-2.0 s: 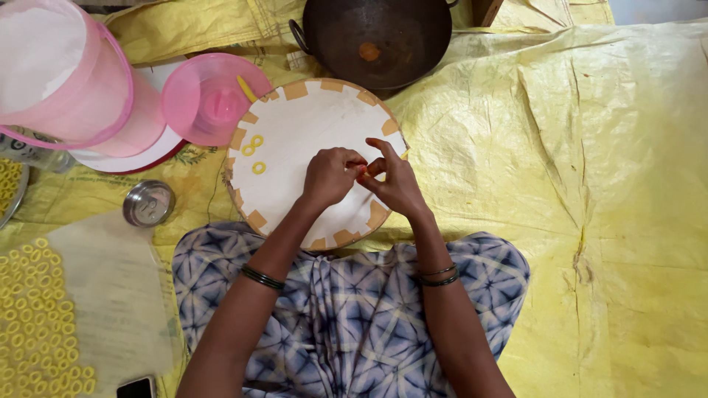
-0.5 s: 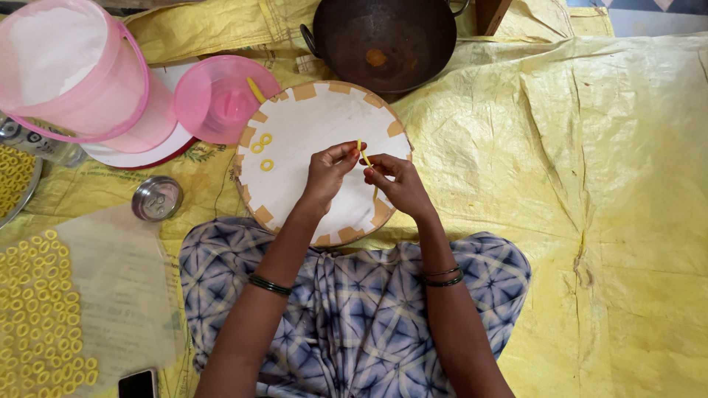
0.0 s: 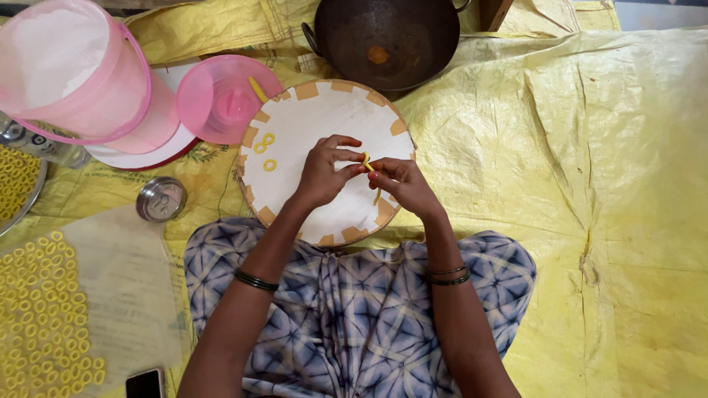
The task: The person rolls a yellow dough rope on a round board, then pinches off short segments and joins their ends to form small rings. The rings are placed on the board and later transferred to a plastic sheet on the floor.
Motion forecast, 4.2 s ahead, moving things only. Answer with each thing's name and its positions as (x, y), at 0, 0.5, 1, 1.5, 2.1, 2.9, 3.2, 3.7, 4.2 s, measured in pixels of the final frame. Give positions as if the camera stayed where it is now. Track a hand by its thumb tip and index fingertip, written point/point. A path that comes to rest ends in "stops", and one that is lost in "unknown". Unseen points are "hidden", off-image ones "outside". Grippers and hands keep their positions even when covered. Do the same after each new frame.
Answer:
yellow dough rope: (371, 169) (387, 183) (392, 186) (392, 186) (392, 187) (391, 186) (390, 188) (391, 167) (386, 165)
yellow dough ring: hidden (357, 154) (354, 155) (358, 145) (352, 146) (347, 150) (353, 142) (302, 147) hidden
left hand: (363, 170)/(364, 158) (360, 161)/(358, 156) (345, 145)/(353, 155) (358, 159)/(360, 146) (350, 156)/(353, 148) (336, 142)/(342, 145) (340, 147)/(348, 145) (309, 159)/(306, 150) (308, 151)/(310, 142)
right hand: (369, 175)/(363, 172) (381, 163)/(375, 166) stops

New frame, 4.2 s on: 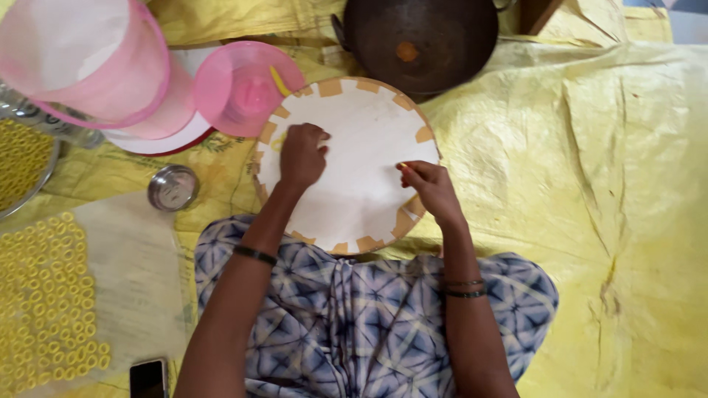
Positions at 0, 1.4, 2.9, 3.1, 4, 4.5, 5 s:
yellow dough rope: (406, 169) (396, 162) (395, 182) (393, 180) (414, 183) (415, 181) (413, 177)
yellow dough ring: hidden hidden hidden hidden (375, 164) (364, 164) (319, 158)
left hand: (326, 148)/(328, 139) (376, 172)/(388, 177) (388, 184)/(385, 182) (382, 183)/(377, 178) (368, 166)/(372, 163) (359, 169)/(365, 162) (311, 158)/(309, 157)
right hand: (404, 169)/(399, 167) (404, 168)/(400, 162) (391, 190)/(390, 199) (398, 183)/(391, 187) (406, 172)/(399, 171) stops

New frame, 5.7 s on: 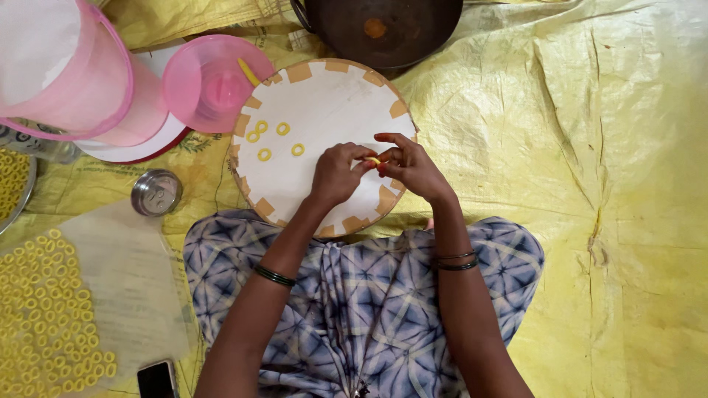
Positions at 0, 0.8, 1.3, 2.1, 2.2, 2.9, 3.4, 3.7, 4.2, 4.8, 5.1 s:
yellow dough rope: (374, 160) (372, 155) (375, 153) (380, 150) (380, 149) (380, 148) (381, 147) (381, 146) (383, 144) stops
left hand: (372, 164)/(373, 156) (335, 184)/(309, 136) (349, 196)/(296, 126) (352, 197)/(300, 127) (353, 197)/(300, 127) (351, 197)/(301, 126) (350, 198)/(302, 128) (350, 197)/(301, 128) (349, 197)/(299, 128) (350, 195)/(301, 127) (348, 192)/(301, 122)
right hand: (379, 168)/(374, 138) (397, 144)/(397, 137) (374, 132)/(383, 104) (365, 111)/(373, 84) (365, 109)/(371, 83) (347, 117)/(351, 88) (361, 101)/(366, 79) (356, 142)/(356, 115) (347, 137)/(348, 108) (379, 112)/(381, 98) (385, 140)/(386, 134)

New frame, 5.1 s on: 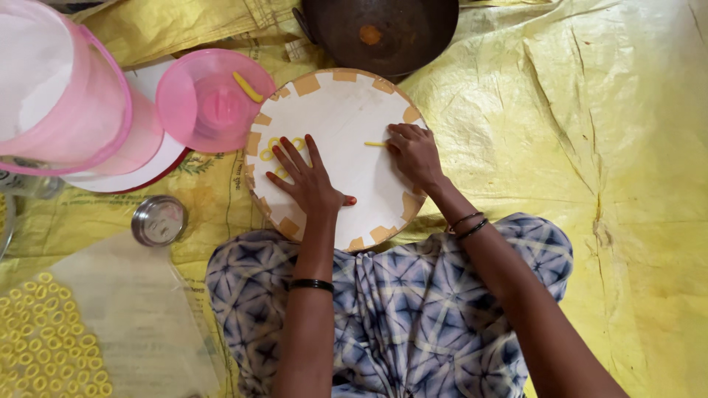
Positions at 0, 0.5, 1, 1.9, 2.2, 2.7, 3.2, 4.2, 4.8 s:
yellow dough rope: (382, 145) (372, 162) (370, 152) (361, 151) (362, 146) hidden hidden hidden hidden
yellow dough ring: hidden hidden hidden hidden hidden (364, 150) (368, 145) (389, 153) (401, 142)
left hand: (356, 200)/(304, 134) (368, 170)/(358, 153) (363, 161)/(371, 164) (359, 155)/(359, 146) (362, 154)/(363, 147) (365, 157)/(368, 147) (363, 152)/(366, 146) (381, 154)/(387, 151) (396, 152)/(402, 142)
right hand: (387, 145)/(387, 139) (382, 162)/(381, 157) (383, 153)/(375, 147) (374, 165)/(367, 151) (373, 154)/(370, 151) (385, 157)/(385, 154) (399, 135)/(395, 138) (404, 156)/(400, 157) (404, 153)/(399, 152)

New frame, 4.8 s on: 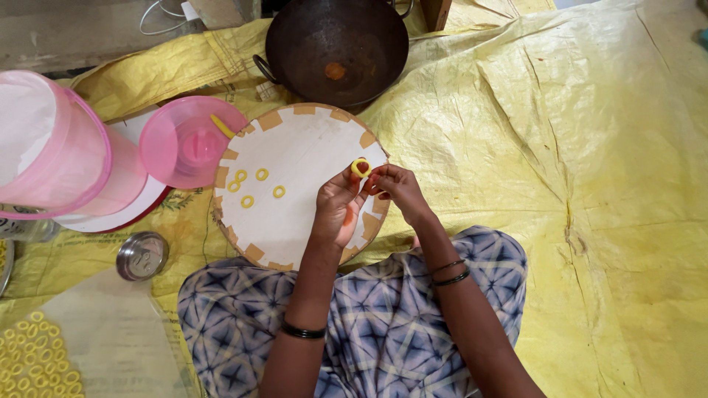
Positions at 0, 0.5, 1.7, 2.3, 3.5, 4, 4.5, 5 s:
yellow dough ring: (361, 167) (359, 172) (375, 166) (379, 165) (367, 174) (362, 179) (361, 174) (265, 220)
left hand: (356, 177)/(362, 166) (342, 177)/(355, 167) (365, 182)/(367, 166) (368, 166)/(365, 161) (362, 171)/(359, 170) (367, 182)/(355, 177) (203, 253)/(199, 252) (185, 327)/(160, 325)
right hand: (374, 177)/(370, 176) (373, 173)/(369, 174) (398, 152)/(368, 156) (391, 163)/(371, 155) (372, 174)/(366, 165) (376, 172)/(371, 164) (377, 156)/(371, 151) (297, 191)/(289, 188)

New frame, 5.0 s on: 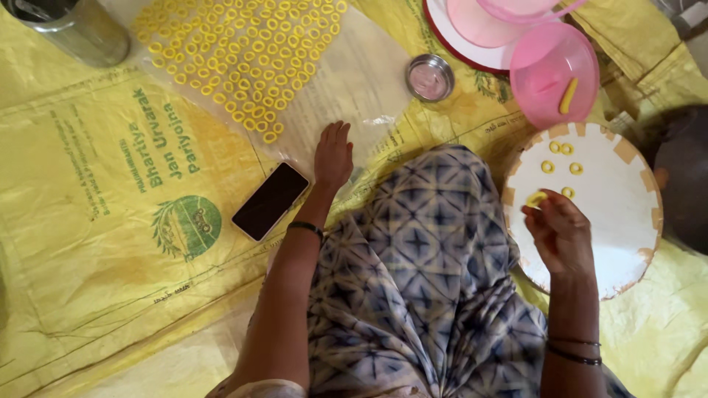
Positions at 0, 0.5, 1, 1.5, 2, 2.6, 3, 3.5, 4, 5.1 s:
yellow dough ring: (537, 199) (375, 138) (288, 130) (280, 129) (280, 129) (280, 129) (280, 129) (280, 129) (280, 129) hidden
yellow dough ring: (554, 146) (554, 146) (554, 146) (554, 146) (554, 146) (554, 146) (550, 166) (534, 111) (312, 106) (299, 118)
left hand: (353, 140)/(349, 118) (356, 148)/(348, 124) (355, 157)/(341, 141) (354, 169)/(341, 148) (350, 171)/(340, 150) (322, 169)/(313, 147) (317, 171)/(309, 147) (328, 172)/(320, 147) (346, 169)/(335, 147) (351, 175)/(336, 153)
right hand: (545, 203)/(541, 193) (396, 153)/(391, 144) (299, 145)/(300, 139) (294, 140)/(290, 134) (304, 134)/(303, 125) (540, 185)/(536, 180) (529, 190)/(530, 184) (521, 150)/(524, 146) (320, 127)/(322, 125) (300, 142)/(303, 135)

